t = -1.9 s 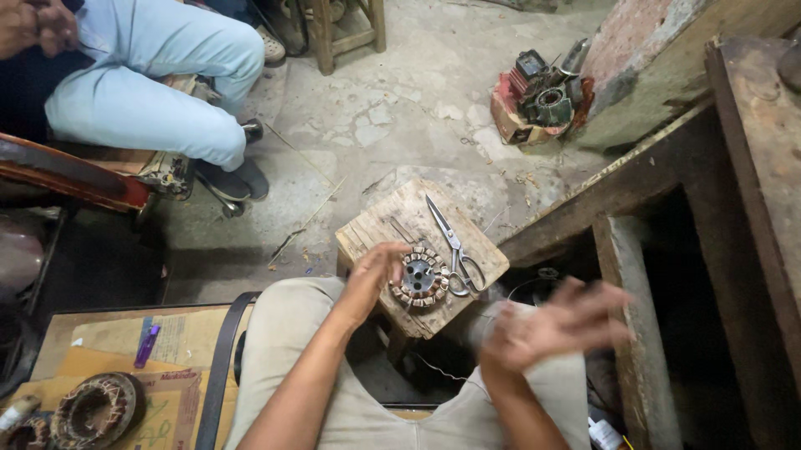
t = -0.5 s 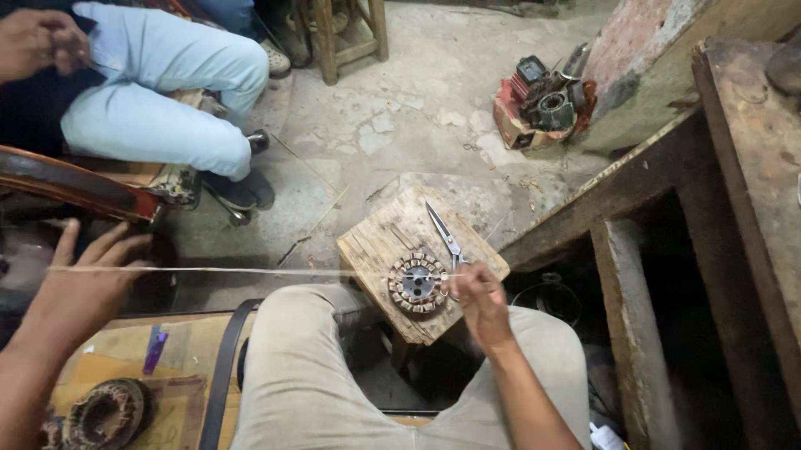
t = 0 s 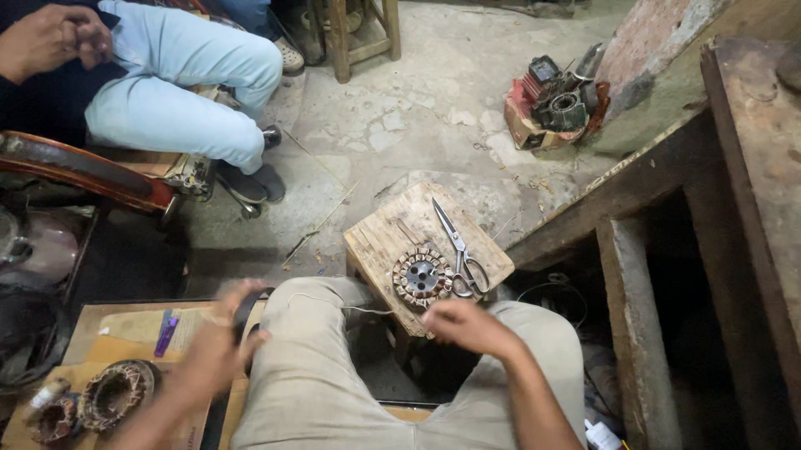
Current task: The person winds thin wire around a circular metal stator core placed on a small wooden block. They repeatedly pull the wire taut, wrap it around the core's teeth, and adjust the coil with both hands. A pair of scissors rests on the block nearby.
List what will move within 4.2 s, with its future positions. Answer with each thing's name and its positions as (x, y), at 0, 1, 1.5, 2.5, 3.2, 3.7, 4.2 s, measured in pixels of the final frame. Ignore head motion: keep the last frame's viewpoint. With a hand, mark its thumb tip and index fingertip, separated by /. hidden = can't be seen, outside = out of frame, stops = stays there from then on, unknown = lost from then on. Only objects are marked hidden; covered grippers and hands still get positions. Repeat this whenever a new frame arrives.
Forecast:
small wooden stool: (428, 255) (424, 263) (427, 259) (426, 285) (420, 284) stops
thin white binding thread: (357, 309) (326, 338) (314, 313) (324, 310) (326, 327) (261, 340) (294, 354)
left hand: (267, 337)/(252, 282) (267, 394)/(261, 360) (268, 386)/(272, 348) (274, 390)/(281, 365) (336, 332)/(344, 334) (177, 319)/(167, 323) (353, 310)/(328, 287)
right hand: (429, 322)/(431, 331) (415, 373)/(419, 374) (400, 380)/(407, 373) (420, 381)/(433, 385) (419, 407)/(435, 404) (429, 413)/(434, 410) (443, 409)/(441, 376)

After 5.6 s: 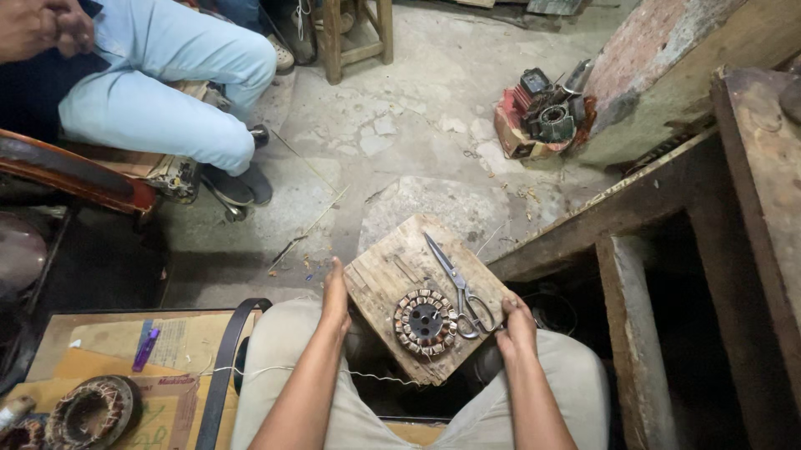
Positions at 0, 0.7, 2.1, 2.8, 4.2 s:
thin white binding thread: (288, 368) (288, 368) (313, 376) (307, 380) (283, 373)
left hand: (335, 261)/(351, 268) (346, 266)/(338, 266) (416, 339)/(412, 332) stops
right hand: (505, 299)/(501, 288) (491, 293)/(509, 280) (439, 306)/(436, 296) (429, 318)/(428, 296) (423, 342)/(421, 331)

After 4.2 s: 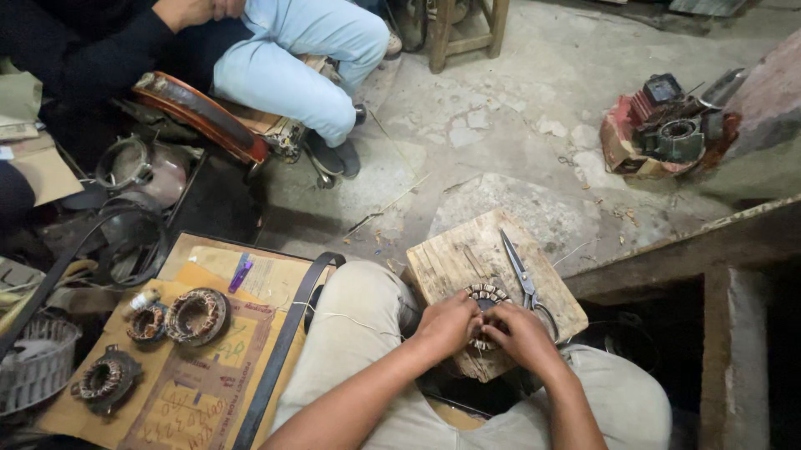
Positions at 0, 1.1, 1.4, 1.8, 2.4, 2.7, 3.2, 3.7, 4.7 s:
thin white binding thread: (350, 319) (350, 324) (397, 322) (422, 247) (426, 337) (416, 348) (355, 360) (360, 360) (354, 355)
left hand: (478, 327)/(473, 320) (479, 292)/(478, 329) (453, 281)/(476, 309) (325, 225)/(348, 234) (296, 278)/(299, 300) (319, 359)/(313, 358) (460, 329)/(455, 320) (479, 325)/(474, 323) (475, 316)/(473, 314)
right hand: (485, 330)/(484, 319) (480, 337)/(484, 326) (507, 304)/(515, 301) (568, 278)/(538, 278) (542, 380)/(542, 385) (535, 373)/(533, 372) (484, 327)/(483, 321) (502, 304)/(503, 298) (490, 327)/(485, 310)

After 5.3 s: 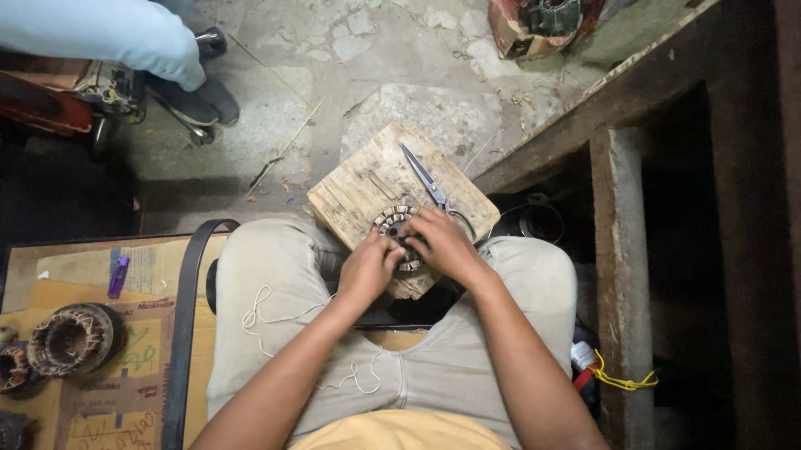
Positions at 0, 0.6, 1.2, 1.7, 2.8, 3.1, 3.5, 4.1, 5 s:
thin white binding thread: (285, 321) (288, 302) (390, 309) (291, 222) (278, 267) (284, 267) (291, 267) (288, 268) (300, 266)
left hand: (401, 253)/(394, 251) (409, 263)/(396, 251) (305, 236)/(353, 241) (65, 181)/(119, 174) (390, 274)/(386, 261) (390, 270)/(394, 264) (406, 262)/(397, 257) (405, 262)/(398, 254) (407, 263)/(402, 261)
right hand: (408, 244)/(406, 233) (406, 245)/(406, 238) (404, 254)/(407, 247) (441, 200)/(431, 204) (419, 256)/(416, 250) (416, 254)/(417, 244) stops

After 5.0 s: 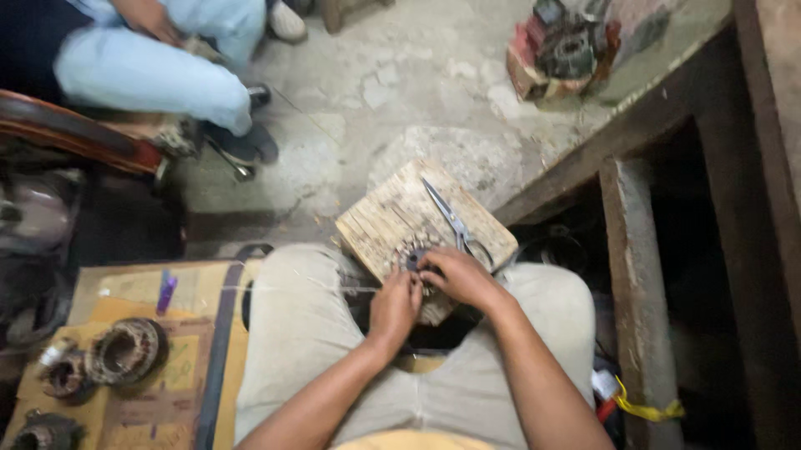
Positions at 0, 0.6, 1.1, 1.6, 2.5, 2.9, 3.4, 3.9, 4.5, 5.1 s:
thin white binding thread: (319, 288) (312, 291) (313, 283) (317, 279) (327, 267) (456, 280) (363, 160) (487, 277) (466, 284) hidden
left hand: (419, 287)/(415, 285) (416, 285)/(410, 280) (407, 273)/(402, 270) (422, 285)/(418, 278) (410, 253)/(407, 295) (376, 262)/(397, 313) (157, 92)/(197, 152) (379, 250)/(362, 184) unknown
right hand: (424, 277)/(423, 266) (424, 275)/(423, 263) (425, 280)/(423, 272) (430, 271)/(429, 265) (439, 259)/(455, 290) (502, 312)/(494, 308) (706, 276)/(678, 300) (503, 286)/(498, 275) (481, 304)/(480, 285) (740, 297)/(628, 306)

